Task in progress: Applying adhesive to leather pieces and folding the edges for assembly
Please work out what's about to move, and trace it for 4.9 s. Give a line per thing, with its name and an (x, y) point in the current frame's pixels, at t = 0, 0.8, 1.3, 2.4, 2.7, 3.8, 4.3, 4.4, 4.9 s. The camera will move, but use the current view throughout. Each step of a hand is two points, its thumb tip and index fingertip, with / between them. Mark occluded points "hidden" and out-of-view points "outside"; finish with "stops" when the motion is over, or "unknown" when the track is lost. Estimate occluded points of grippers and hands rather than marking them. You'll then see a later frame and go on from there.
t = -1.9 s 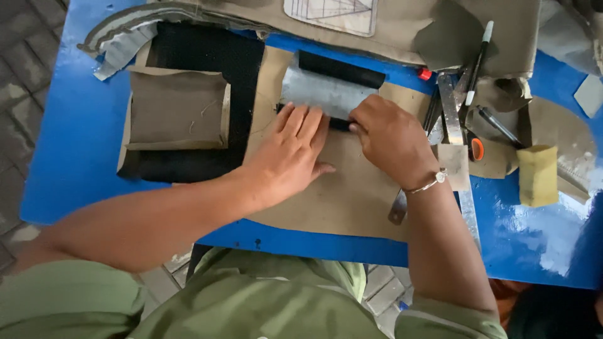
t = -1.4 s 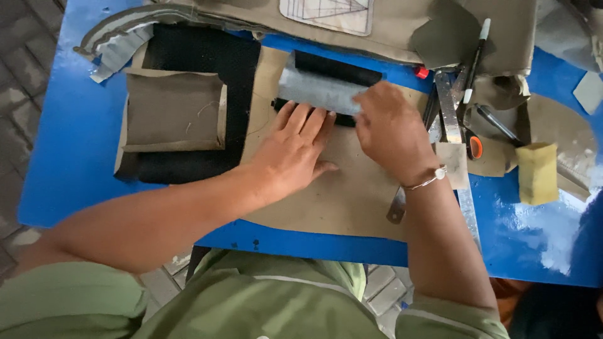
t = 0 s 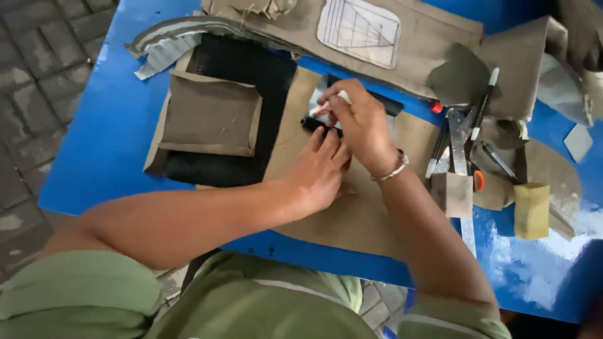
black leather piece with grey backing: (351, 110) (355, 115) (346, 111) (355, 115) (357, 114) (354, 122) (355, 125) (355, 124) (344, 120)
small white and red glue tube: (330, 104) (403, 121) (359, 118) (404, 133) (417, 117) hidden (407, 119) (405, 117) (368, 123)
left hand: (343, 190)/(339, 159) (351, 190)/(351, 143) (348, 192)/(351, 145) (351, 189)/(351, 144) (348, 186)/(354, 140) (352, 162)/(351, 149) (352, 184)/(358, 140) (352, 187)/(357, 148) (352, 189)/(353, 154)
right hand: (333, 98)/(323, 95) (401, 124)/(405, 123) (353, 118)/(350, 114) (405, 123)/(402, 119) (416, 123)/(407, 112) (373, 156)/(376, 142) (407, 123)/(403, 96) (397, 118)/(394, 98) (355, 121)/(352, 115)

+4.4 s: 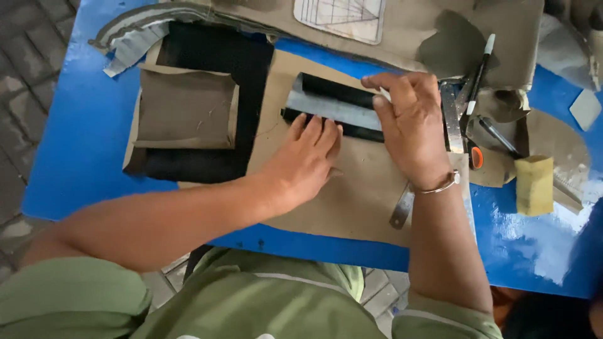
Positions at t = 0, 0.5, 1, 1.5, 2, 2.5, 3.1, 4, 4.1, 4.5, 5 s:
small white and red glue tube: (384, 94) (346, 104) (307, 105) (335, 108) (366, 114) (385, 104) (376, 109) (360, 86) (353, 105) (320, 112) (369, 122)
left hand: (338, 173)/(339, 131) (339, 175)/(337, 138) (336, 174)/(334, 143) (335, 179)/(335, 138) (336, 177)/(334, 138) (339, 163)/(338, 120) (326, 128)/(334, 124) (334, 186)/(339, 144) (339, 189)/(337, 145) stops
right hand: (376, 96)/(370, 74) (333, 102)/(328, 96) (321, 102)/(313, 94) (339, 101)/(334, 101) (361, 110)/(363, 104) (386, 96)/(386, 94) (373, 97)/(376, 94) (362, 87)/(357, 79) (358, 96)/(356, 95) (328, 107)/(317, 102) (367, 116)/(364, 111)

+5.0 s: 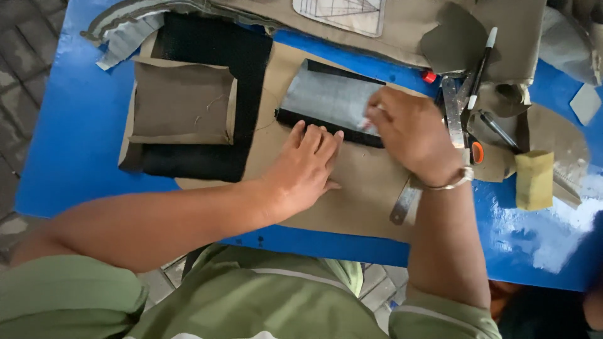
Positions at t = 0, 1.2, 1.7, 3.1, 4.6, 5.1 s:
small white and red glue tube: (371, 117) (345, 112) (385, 105) (325, 100) hidden (393, 118)
left hand: (336, 186)/(339, 139) (337, 185)/(336, 142) (337, 172)/(339, 123) (339, 177)/(337, 133) (340, 155)/(341, 117) (347, 157)/(350, 116)
right hand: (370, 110)/(366, 105) (346, 105)/(343, 101) (384, 94)/(383, 95) (333, 92)/(328, 87) (407, 128)/(401, 113) (401, 121)/(392, 105)

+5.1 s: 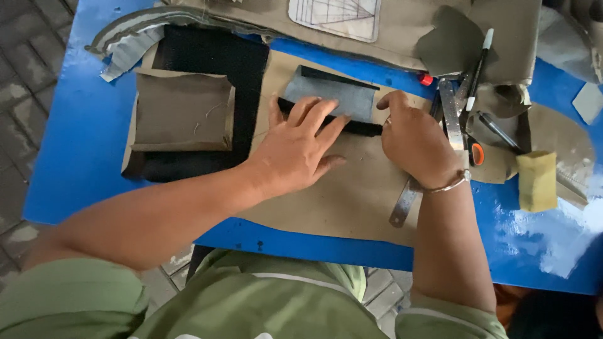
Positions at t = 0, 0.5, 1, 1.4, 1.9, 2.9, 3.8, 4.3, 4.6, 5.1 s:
black leather piece with grey backing: (332, 101) (327, 104) (319, 104) (319, 102) (325, 105) (331, 107) (321, 115) (360, 84) (333, 104) (325, 100)
small white and red glue tube: (388, 121) (404, 93) (332, 111) (298, 108) (373, 111) hidden hidden hidden hidden hidden
left hand: (342, 160)/(344, 119) (333, 167)/(332, 124) (331, 184)/(333, 139) (333, 186)/(329, 149) (335, 180)/(334, 131) (317, 133)/(319, 131) (307, 159)/(310, 151) (339, 90)/(344, 88) (304, 130)/(319, 126) (322, 137)/(313, 141)
right hand: (395, 123)/(387, 107) (395, 96)/(398, 72) (331, 110)/(327, 97) (312, 105)/(301, 95) (377, 99)/(368, 95) (354, 135)/(356, 124) (341, 170)/(349, 162) (393, 106)/(397, 90) (350, 159)/(356, 142) (340, 156)/(349, 147)

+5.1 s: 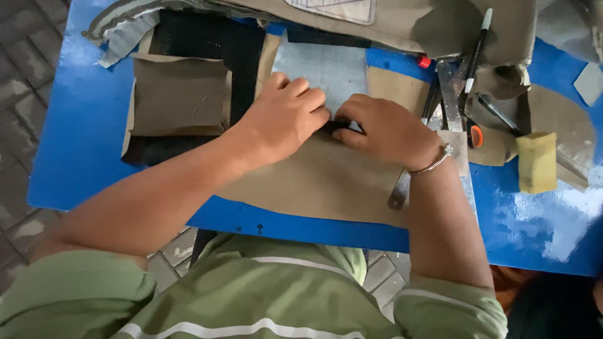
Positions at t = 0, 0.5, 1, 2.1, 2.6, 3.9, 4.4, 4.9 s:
black leather piece with grey backing: (320, 80) (326, 67) (320, 83) (320, 87) (323, 79) (313, 75) (313, 77) (315, 80)
small white and red glue tube: hidden hidden hidden hidden hidden (330, 111) (333, 116) (357, 110)
left hand: (319, 117)/(310, 122) (333, 85)/(332, 81) (296, 135)/(296, 121) (296, 139)/(302, 128) (308, 149)/(303, 141) (319, 189)/(307, 134) (314, 188)/(300, 153) (315, 190)/(307, 152)
right hand: (337, 136)/(346, 128) (367, 93)/(370, 77) (332, 140)/(345, 126) (350, 94)/(357, 73) (352, 146)/(354, 136) (316, 113)/(318, 117) (324, 110)/(325, 111) (347, 108)/(349, 109)

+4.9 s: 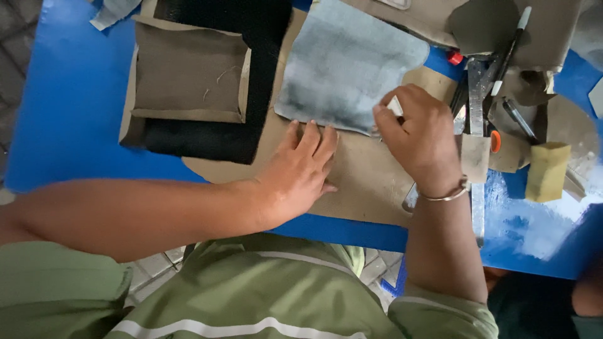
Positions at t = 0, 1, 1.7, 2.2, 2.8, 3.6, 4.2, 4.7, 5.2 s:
small white and red glue tube: (392, 109) (312, 113) (383, 109) (399, 113) (404, 114) (356, 113) (345, 111) (385, 114) (402, 118)
left hand: (333, 188)/(327, 147) (337, 186)/(326, 153) (333, 198)/(335, 145) (337, 198)/(338, 144) (344, 182)/(331, 157) (341, 188)/(340, 139) (344, 188)/(336, 146) (342, 188)/(346, 135) (346, 190)/(342, 142)
right hand: (381, 106)/(383, 107) (303, 114)/(302, 108) (372, 105)/(375, 105) (391, 106)/(391, 109) (396, 111)/(399, 117) (351, 110)/(348, 112) (337, 113)/(333, 114) (378, 113)/(379, 121) (394, 116)/(396, 117)

